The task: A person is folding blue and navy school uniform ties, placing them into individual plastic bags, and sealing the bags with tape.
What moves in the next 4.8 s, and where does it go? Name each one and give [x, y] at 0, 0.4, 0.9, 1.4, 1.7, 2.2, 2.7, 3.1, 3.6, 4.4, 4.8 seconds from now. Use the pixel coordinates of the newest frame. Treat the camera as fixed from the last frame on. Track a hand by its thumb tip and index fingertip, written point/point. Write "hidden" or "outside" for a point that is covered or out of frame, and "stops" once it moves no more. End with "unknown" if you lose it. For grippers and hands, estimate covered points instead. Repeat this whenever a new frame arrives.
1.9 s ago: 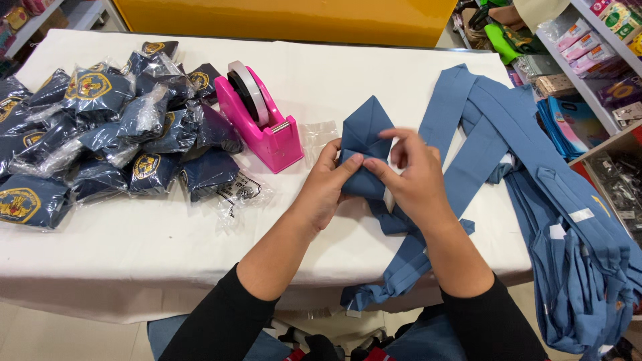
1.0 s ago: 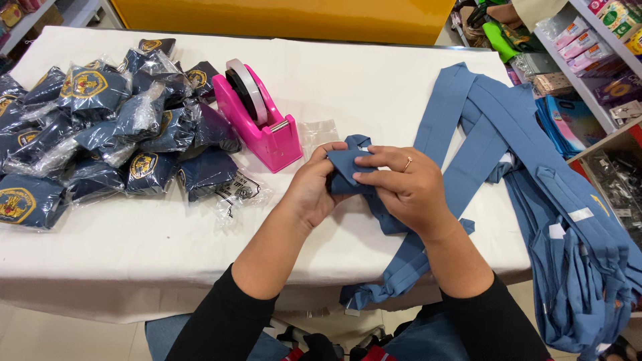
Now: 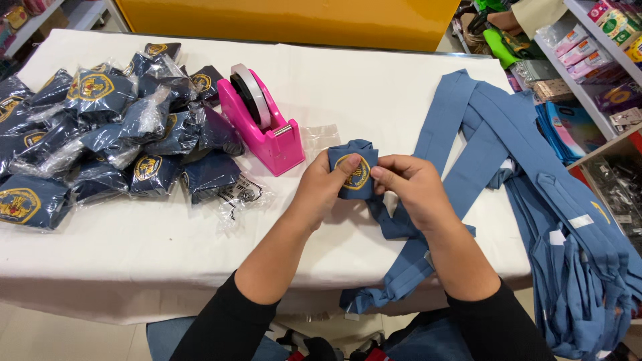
blue school tie with gold emblem: [353, 170] [367, 166] [400, 141] [408, 136] [406, 136] [403, 137] [398, 152] [370, 174] [376, 168] [386, 151] [406, 145]
clear plastic bag: [321, 140] [321, 140] [321, 140] [334, 156] [336, 156] [345, 154] [348, 140] [351, 133] [313, 146] [312, 207] [365, 250]
left hand: [356, 156]/[349, 155] [376, 176]/[361, 165] [358, 167]/[328, 135] [325, 177]/[328, 168] [335, 168]/[327, 167] [335, 160]/[330, 155] [340, 143]/[327, 145] [330, 140]/[331, 138] [289, 109]/[296, 122] [320, 158]/[327, 148] [369, 210]/[367, 217]
right hand: [373, 169]/[372, 165] [377, 169]/[381, 168] [403, 144]/[410, 139] [411, 139]/[418, 129] [408, 139]/[417, 128] [405, 141]/[413, 129] [398, 155]/[401, 129] [373, 178]/[348, 145] [372, 162]/[346, 149] [396, 154]/[372, 130] [409, 146]/[393, 131]

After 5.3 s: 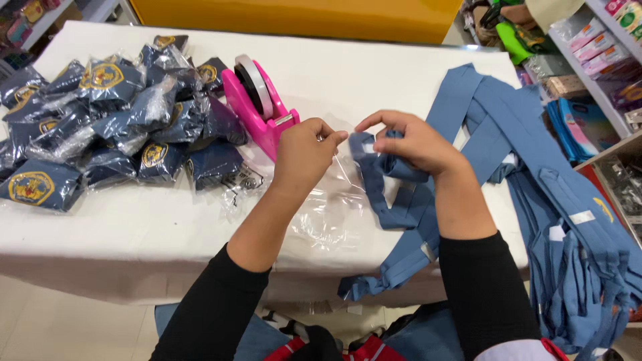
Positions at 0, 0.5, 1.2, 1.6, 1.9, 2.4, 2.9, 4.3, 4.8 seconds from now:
blue school tie with gold emblem: [400, 160] [384, 150] [371, 148] [371, 147] [371, 146] [382, 140] [397, 131] [374, 113] [358, 129]
clear plastic bag: [329, 199] [328, 198] [344, 185] [366, 179] [376, 173] [350, 138] [358, 96] [351, 124] [341, 130]
left hand: [343, 134]/[336, 142] [352, 149]/[340, 151] [352, 147]/[340, 133] [341, 129]/[340, 136] [342, 138]/[332, 124] [328, 126]/[335, 125] [326, 103]/[333, 72] [349, 140]/[354, 107] [344, 138]/[350, 117]
right hand: [368, 144]/[358, 128] [361, 151]/[363, 149] [353, 139]/[346, 133] [356, 138]/[354, 138] [357, 141]/[351, 129] [367, 138]/[367, 140] [406, 91]/[417, 92] [371, 123]/[389, 97] [354, 145]/[355, 127]

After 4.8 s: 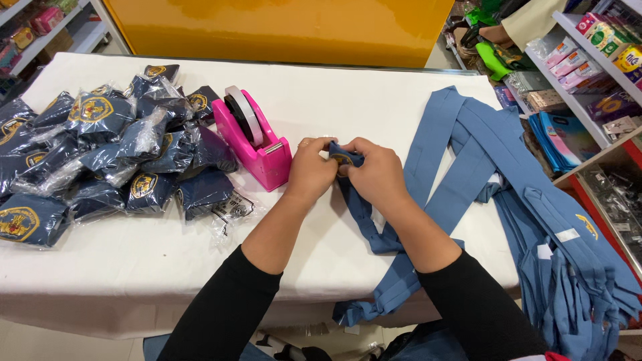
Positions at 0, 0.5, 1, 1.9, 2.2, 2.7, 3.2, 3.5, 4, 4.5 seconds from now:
blue school tie with gold emblem: [345, 155] [343, 160] [353, 134] [364, 115] [347, 126] [354, 123] [340, 126] [336, 115] [336, 133] [341, 128]
clear plastic bag: [329, 155] [336, 157] [338, 121] [360, 112] [346, 126] [351, 123] [340, 126] [338, 125] [339, 139] [344, 138]
left hand: [332, 164]/[338, 143] [327, 155]/[340, 133] [336, 151]/[342, 137] [356, 147]/[356, 144] [342, 128]/[328, 126] [362, 141]/[346, 139] [359, 143]/[339, 139] [331, 121]/[325, 120] [313, 114]/[332, 121] [355, 133]/[343, 126]
right hand: [342, 170]/[342, 153] [348, 170]/[339, 163] [350, 145]/[359, 123] [374, 125]/[399, 118] [352, 141]/[363, 122] [362, 130]/[367, 133] [352, 150]/[358, 149] [347, 148]/[354, 145] [350, 151]/[353, 132] [349, 152]/[359, 137]

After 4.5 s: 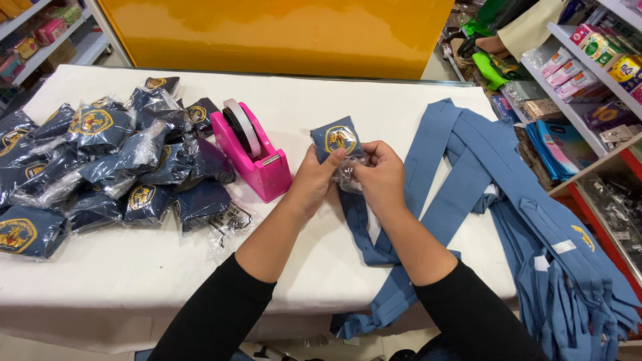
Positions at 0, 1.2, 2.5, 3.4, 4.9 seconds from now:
blue school tie with gold emblem: [337, 140] [358, 152] [363, 208] [359, 218] [360, 200]
clear plastic bag: [340, 150] [358, 152] [356, 192] [357, 197] [358, 190]
left hand: [350, 147]/[339, 139] [322, 128]/[350, 161] [341, 160]/[340, 150] [363, 194]/[350, 167] [341, 168]/[337, 153]
right hand: [345, 164]/[355, 149] [359, 159]/[364, 137] [371, 149]/[373, 128] [367, 159]/[367, 150] [368, 163]/[365, 151]

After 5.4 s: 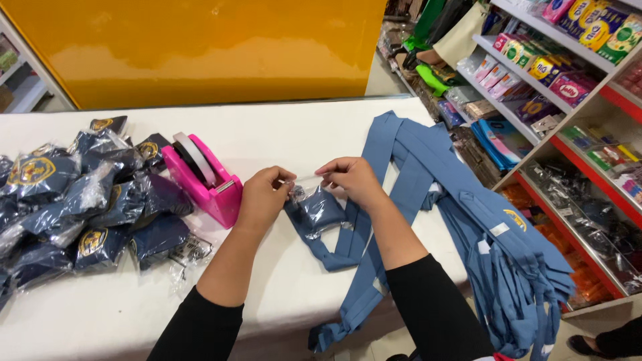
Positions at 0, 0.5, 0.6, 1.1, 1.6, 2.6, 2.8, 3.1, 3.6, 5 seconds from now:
left hand: [287, 188]/[292, 180] [297, 190]/[296, 185] [296, 187]/[293, 182] [292, 190]/[294, 184] [299, 188]/[294, 184] [301, 190]/[299, 186] [299, 188]/[297, 179] [300, 188]/[299, 178] [298, 191]/[299, 179] [308, 214]/[305, 182]
right hand: [328, 181]/[319, 172] [327, 183]/[312, 176] [329, 185]/[312, 170] [321, 184]/[313, 180] [320, 181]/[311, 180] [321, 184]/[318, 180] [320, 184]/[320, 180] [321, 181]/[322, 180] [321, 181]/[321, 180] [314, 187]/[320, 183]

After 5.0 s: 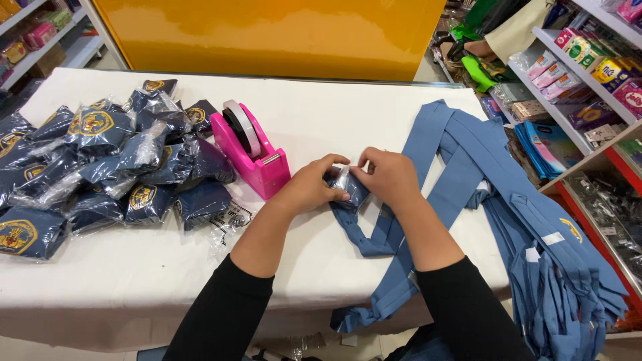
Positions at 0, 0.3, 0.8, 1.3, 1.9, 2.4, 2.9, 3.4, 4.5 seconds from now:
piece of clear tape: hidden hidden hidden hidden [273, 166] [335, 146] [344, 177] [342, 181] hidden
left hand: [349, 197]/[348, 165] [350, 197]/[348, 163] [352, 198]/[339, 165] [343, 192]/[332, 176] [340, 186]/[339, 175] [358, 205]/[340, 168] [353, 206]/[340, 170] stops
right hand: [358, 170]/[364, 167] [363, 183]/[360, 166] [357, 178]/[353, 157] [248, 143]/[252, 160] [274, 168]/[277, 185] [344, 149]/[336, 143] [349, 184]/[347, 170] [346, 188]/[344, 177] [343, 176]/[349, 149]

